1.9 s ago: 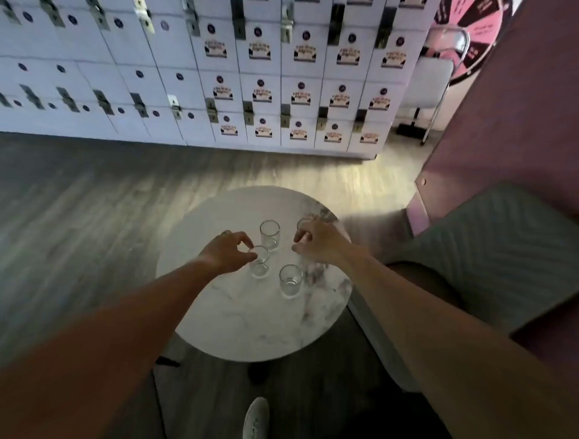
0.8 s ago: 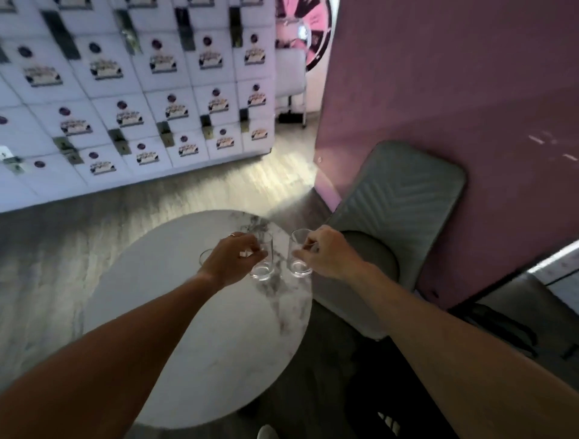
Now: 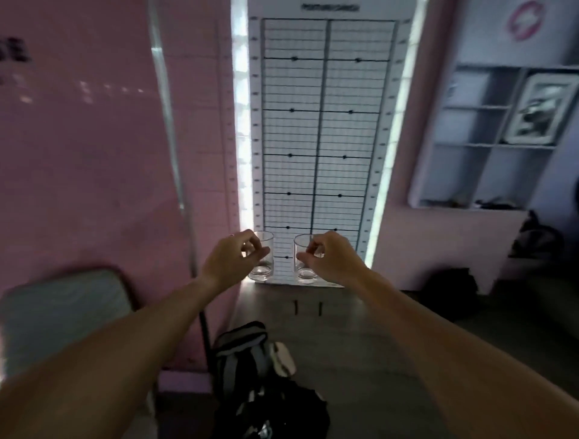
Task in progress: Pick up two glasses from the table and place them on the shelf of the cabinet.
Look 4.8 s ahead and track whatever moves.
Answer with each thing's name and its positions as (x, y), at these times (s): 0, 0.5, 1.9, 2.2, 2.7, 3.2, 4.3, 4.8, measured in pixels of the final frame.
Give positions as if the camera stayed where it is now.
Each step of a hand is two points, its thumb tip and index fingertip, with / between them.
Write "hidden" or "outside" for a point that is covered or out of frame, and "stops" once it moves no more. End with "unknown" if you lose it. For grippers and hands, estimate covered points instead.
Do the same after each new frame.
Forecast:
clear drinking glass: (261, 256) (399, 212) (481, 151) (473, 143) (464, 129) (459, 130) (454, 126) (463, 125)
clear drinking glass: (306, 258) (436, 219) (504, 157) (492, 146) (477, 131) (469, 129) (461, 126) (468, 125)
left hand: (275, 251)/(266, 251) (407, 210)/(399, 210) (483, 150)/(479, 151) (474, 141)/(470, 142) (462, 128)/(459, 130) (451, 131)/(450, 132) (440, 135)/(439, 134) (445, 136)/(442, 136)
right hand: (301, 255)/(313, 258) (427, 216)/(438, 218) (498, 156)/(502, 158) (486, 145)/(490, 146) (470, 131)/(473, 133) (458, 130)/(462, 132) (450, 133)/(450, 127) (454, 138)/(451, 135)

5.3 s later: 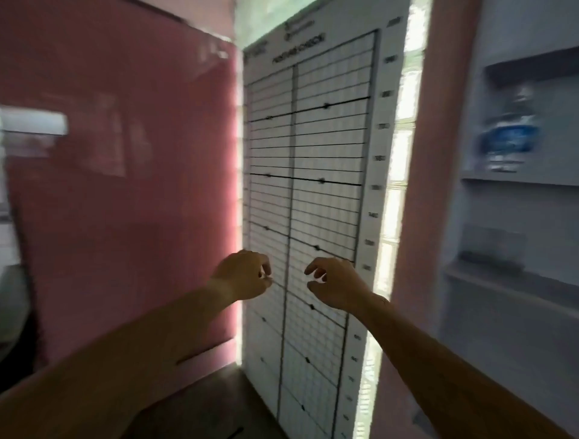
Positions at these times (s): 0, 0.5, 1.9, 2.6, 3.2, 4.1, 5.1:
left hand: (273, 280)/(269, 277) outside outside outside outside outside outside
right hand: (309, 283)/(305, 274) outside outside outside outside outside outside

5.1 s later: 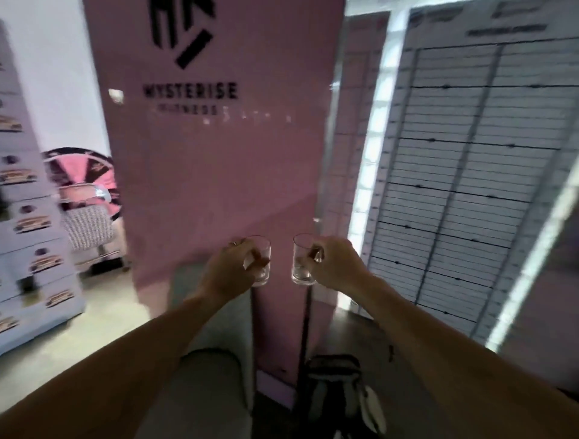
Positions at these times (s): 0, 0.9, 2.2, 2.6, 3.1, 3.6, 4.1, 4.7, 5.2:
clear drinking glass: (258, 261) outside outside outside outside outside outside outside outside
clear drinking glass: (305, 260) outside outside outside outside outside outside outside outside
left hand: (275, 261)/(268, 260) outside outside outside outside outside outside outside outside
right hand: (308, 259)/(316, 265) outside outside outside outside outside outside outside outside

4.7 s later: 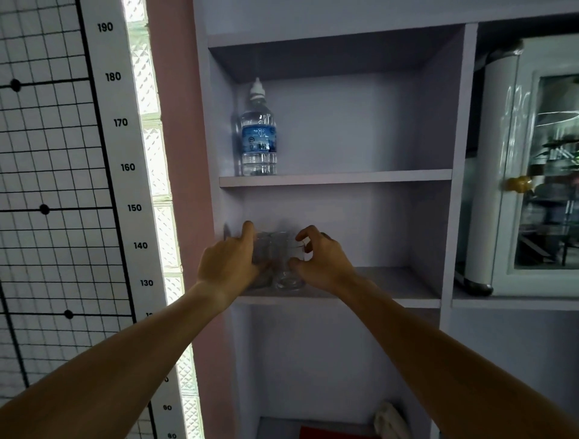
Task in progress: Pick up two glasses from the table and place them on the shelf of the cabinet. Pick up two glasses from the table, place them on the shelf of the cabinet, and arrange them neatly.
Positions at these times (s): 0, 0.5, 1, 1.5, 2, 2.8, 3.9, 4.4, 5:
clear drinking glass: (260, 265) (254, 264) (243, 267) stops
clear drinking glass: (289, 265) (281, 261) (272, 265) stops
left hand: (274, 258)/(252, 239) (265, 265)/(253, 253) (193, 306)/(180, 303) unknown
right hand: (289, 260)/(296, 239) (289, 263)/(290, 240) (235, 287)/(240, 284) unknown

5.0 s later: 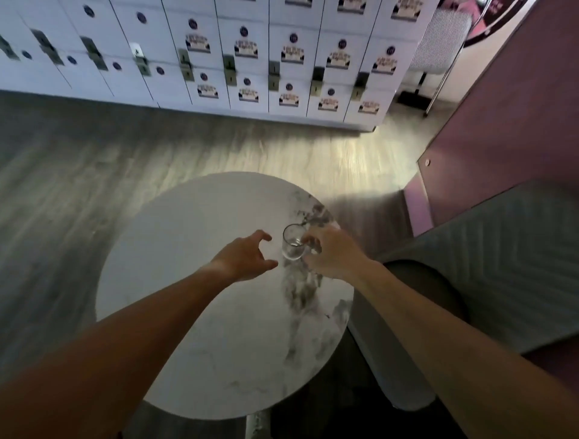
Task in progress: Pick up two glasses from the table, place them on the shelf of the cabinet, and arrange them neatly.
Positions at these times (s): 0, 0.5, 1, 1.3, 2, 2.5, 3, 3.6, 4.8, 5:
clear drinking glass: (294, 242) (294, 243) (406, 217) outside hidden hidden hidden hidden hidden hidden
left hand: (278, 262)/(271, 239) (293, 257)/(287, 238) (407, 235)/(411, 204) outside unknown
right hand: (304, 252)/(301, 241) (300, 246)/(297, 243) (426, 216)/(424, 213) outside unknown

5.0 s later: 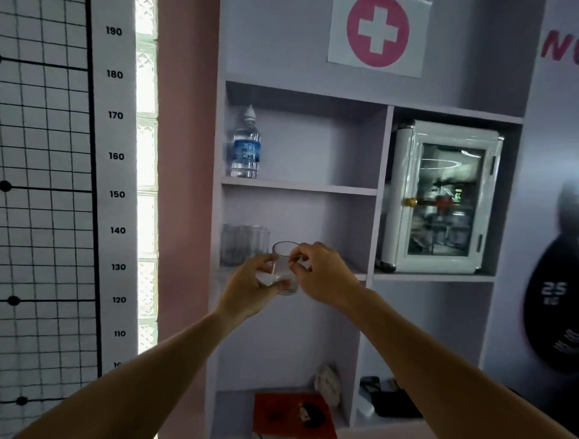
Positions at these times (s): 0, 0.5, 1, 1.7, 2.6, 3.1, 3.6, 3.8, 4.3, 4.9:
clear drinking glass: (258, 245) (258, 245) (258, 245) (258, 245) (262, 247) (302, 250) (303, 245) (300, 243) stops
clear drinking glass: (285, 267) (293, 254) (282, 248) (279, 242) stops
left hand: (293, 282)/(279, 256) (299, 261)/(283, 251) (284, 251)/(274, 266) (285, 255)/(281, 255) (270, 252)/(260, 252) (304, 253)/(298, 254) (298, 251)/(294, 252) (297, 251)/(290, 258) (279, 253)/(273, 257) (247, 255)/(243, 255)
right hand: (292, 261)/(290, 262) (300, 246)/(297, 247) (286, 247)/(287, 227) (285, 244)/(283, 227) (267, 241)/(268, 240) (302, 244)/(305, 236) (308, 247)/(311, 231) (305, 248)/(306, 235) (298, 239)/(299, 229) (246, 237)/(248, 237)

